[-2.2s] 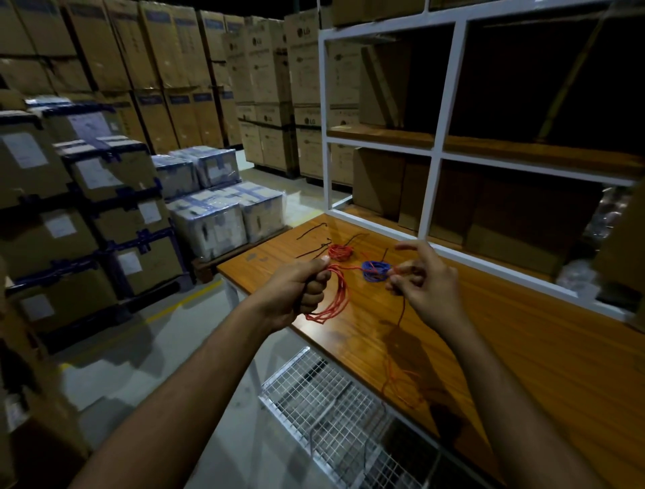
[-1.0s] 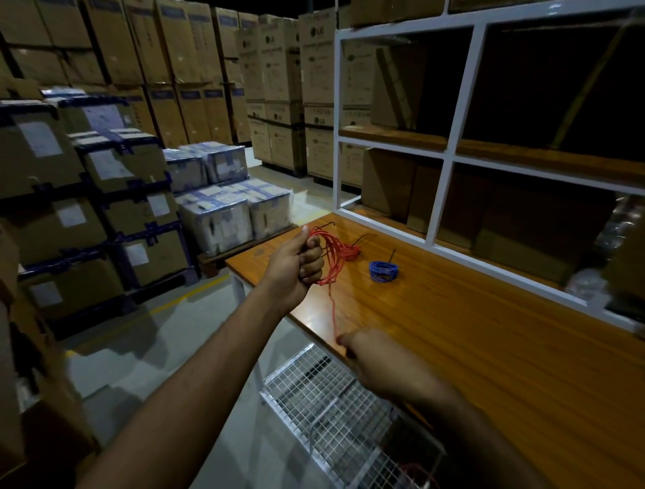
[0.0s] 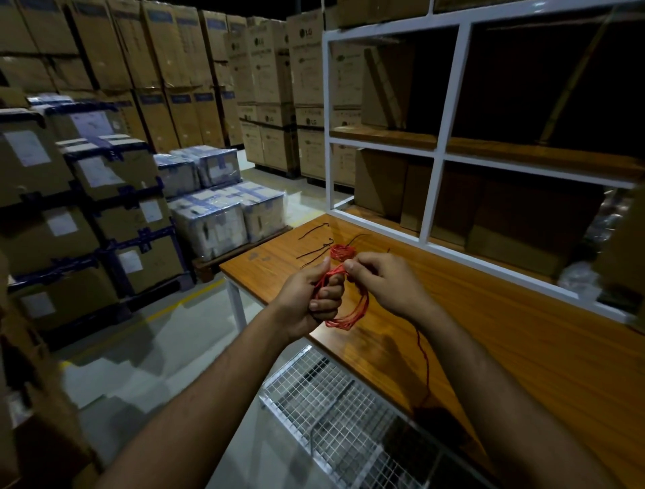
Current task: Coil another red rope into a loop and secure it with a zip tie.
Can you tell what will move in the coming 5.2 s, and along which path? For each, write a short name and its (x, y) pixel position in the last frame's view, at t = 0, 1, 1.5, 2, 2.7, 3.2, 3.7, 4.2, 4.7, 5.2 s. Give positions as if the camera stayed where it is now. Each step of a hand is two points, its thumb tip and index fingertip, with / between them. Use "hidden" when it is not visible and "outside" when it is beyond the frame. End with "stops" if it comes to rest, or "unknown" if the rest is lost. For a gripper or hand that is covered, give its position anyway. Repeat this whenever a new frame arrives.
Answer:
red rope: (343, 298) (346, 285) (338, 292) (336, 341) (321, 263) (303, 254) (313, 260) (288, 244) (310, 263) (330, 304)
left hand: (331, 259)/(336, 282) (326, 250)/(331, 273) (323, 252)/(324, 276) (348, 296)/(335, 321) (303, 233)/(301, 254) (287, 227)/(285, 244) (297, 236)/(296, 253) (269, 219)/(275, 237) (293, 235)/(294, 252) (322, 272)/(327, 293)
right hand: (346, 260)/(351, 280) (352, 290)/(360, 293) (400, 290)/(393, 282) (409, 265)/(407, 260) (347, 339)/(341, 349) (379, 357)/(370, 342) (354, 325)/(352, 322) (417, 323)/(404, 320) (330, 353)/(315, 361) (366, 290)/(357, 286)

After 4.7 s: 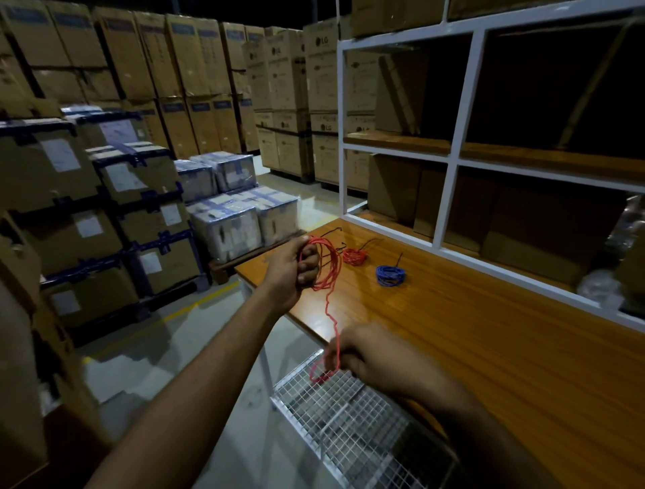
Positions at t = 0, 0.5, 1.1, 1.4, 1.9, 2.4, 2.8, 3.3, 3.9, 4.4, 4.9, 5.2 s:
red rope: (321, 265) (341, 305) (341, 299) (334, 297) (329, 284) (341, 292) (343, 305) (350, 312) (321, 267) (343, 308) (363, 330) (354, 323)
left hand: (306, 238)/(306, 255) (334, 275)/(338, 295) (322, 264)/(328, 290) (313, 263)/(321, 285) (313, 257)/(314, 274) (329, 266)/(334, 283) (334, 275)/(338, 292) (336, 275)/(335, 298) (303, 240)/(306, 258) (337, 275)/(341, 295) (354, 297)/(358, 317) (343, 282)/(339, 310)
right hand: (341, 354)/(326, 361) (375, 292)/(367, 288) (396, 265)/(384, 277) (387, 288)/(372, 291) (362, 360)/(354, 364) (342, 312)/(331, 299) (360, 324)/(358, 321) (368, 272)/(391, 291) (352, 359)/(335, 357) (345, 312)/(358, 306) (372, 290)/(366, 284) (366, 284)/(378, 304)

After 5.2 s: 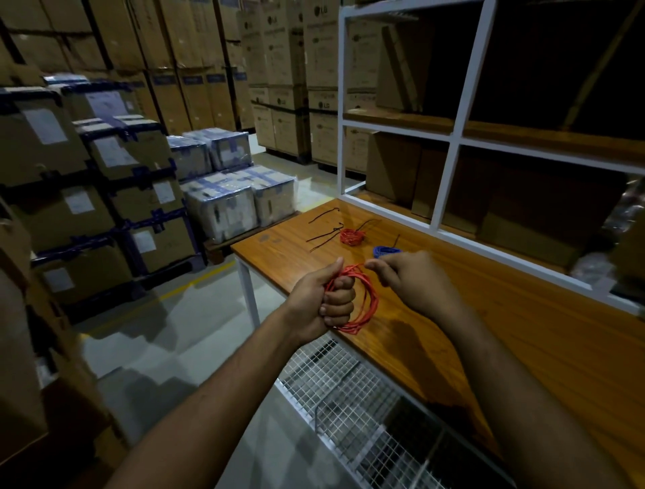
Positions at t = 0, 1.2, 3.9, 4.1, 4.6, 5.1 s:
red rope: (353, 299) (333, 292) (385, 344) (394, 355) (363, 354) (293, 336)
left hand: (343, 259)/(338, 286) (319, 259)/(320, 281) (357, 307)/(382, 327) (367, 317)/(387, 343) (345, 320)/(350, 344) (287, 298)/(286, 323)
right hand: (366, 261)/(377, 281) (374, 318)/(363, 319) (384, 318)/(381, 319) (381, 317)/(383, 311) (360, 322)/(349, 325) (300, 311)/(298, 329)

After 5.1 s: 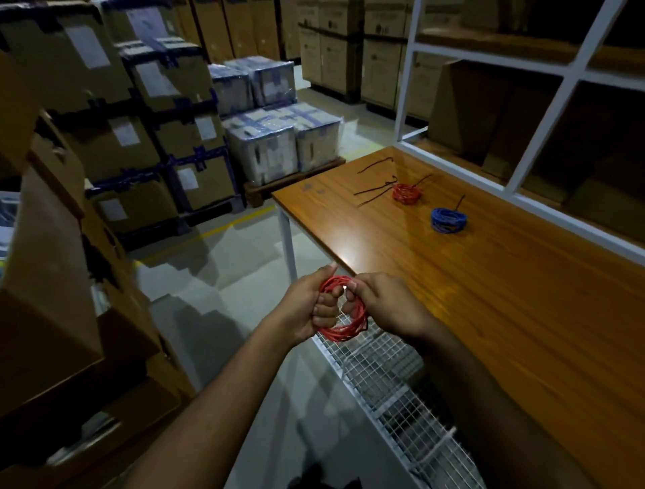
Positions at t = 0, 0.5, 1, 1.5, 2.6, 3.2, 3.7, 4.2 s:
red rope: (341, 309) (315, 272) (318, 210) (338, 193) (316, 184) (305, 182) (303, 192) (301, 191)
black zip tie: (376, 197) (376, 197) (376, 197) (385, 185) (361, 207) (320, 166) (305, 197) (299, 196)
left hand: (335, 265)/(334, 294) (307, 239)/(308, 262) (313, 191)/(312, 202) (331, 177)/(326, 185) (306, 168)/(303, 173) (296, 163)/(302, 160) (296, 172)/(298, 175) (295, 174)/(295, 176)
right hand: (350, 281)/(347, 301) (325, 238)/(321, 258) (329, 189)/(318, 201) (361, 182)/(361, 192) (363, 175)/(364, 175) (329, 146)/(326, 151) (300, 171)/(297, 172) (308, 170)/(300, 162)

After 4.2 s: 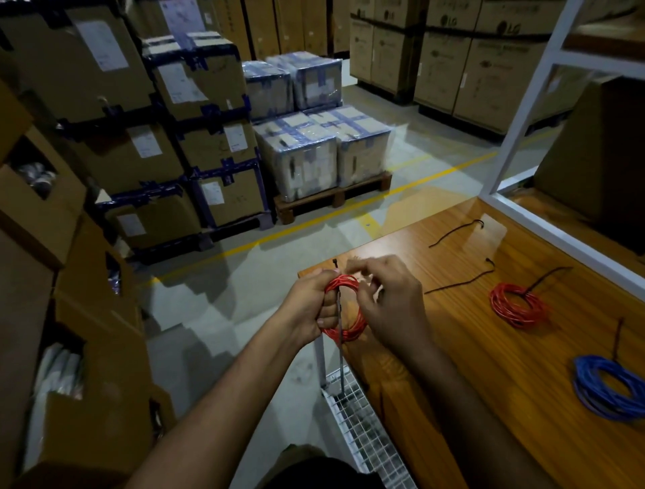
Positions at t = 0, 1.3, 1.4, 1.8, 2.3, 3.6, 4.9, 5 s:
black zip tie: (340, 313) (351, 268) (351, 268) (351, 267) (349, 267) (349, 270) (329, 247) (324, 235)
left hand: (335, 272)/(336, 282) (332, 269)/(332, 279) (331, 270)/(333, 280) (331, 268)/(332, 279) (329, 269)/(330, 279) (332, 269)/(333, 282) (321, 265)/(319, 282) (317, 271)/(326, 287)
right hand: (359, 281)/(347, 269) (359, 261)/(358, 260) (357, 262)/(357, 261) (355, 260)/(355, 259) (354, 262)/(354, 261) (340, 271)/(344, 262) (321, 236)/(334, 254) (316, 228)/(330, 244)

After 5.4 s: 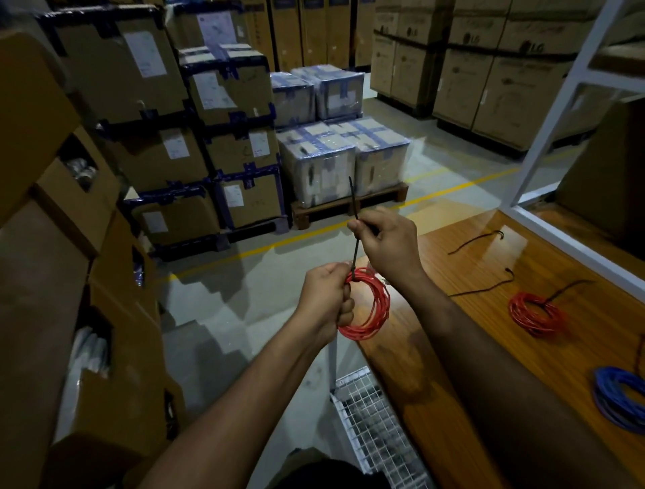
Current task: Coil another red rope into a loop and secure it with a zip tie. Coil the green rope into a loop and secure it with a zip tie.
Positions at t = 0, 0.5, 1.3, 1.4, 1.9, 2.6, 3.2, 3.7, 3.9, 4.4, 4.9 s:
red rope: (364, 303) (351, 333) (482, 397) (486, 384) (473, 359) (478, 364) stops
black zip tie: (357, 228) (343, 286) (545, 348) (540, 343) (524, 324) (525, 344) stops
left hand: (347, 268)/(348, 279) (337, 293)/(336, 304) (463, 411)/(444, 387) (469, 395)/(457, 382) (460, 354)/(447, 358) outside unknown
right hand: (353, 219)/(361, 233) (351, 253)/(345, 270) (508, 392)/(516, 376) (517, 382)/(517, 363) (508, 363)/(503, 351) outside unknown

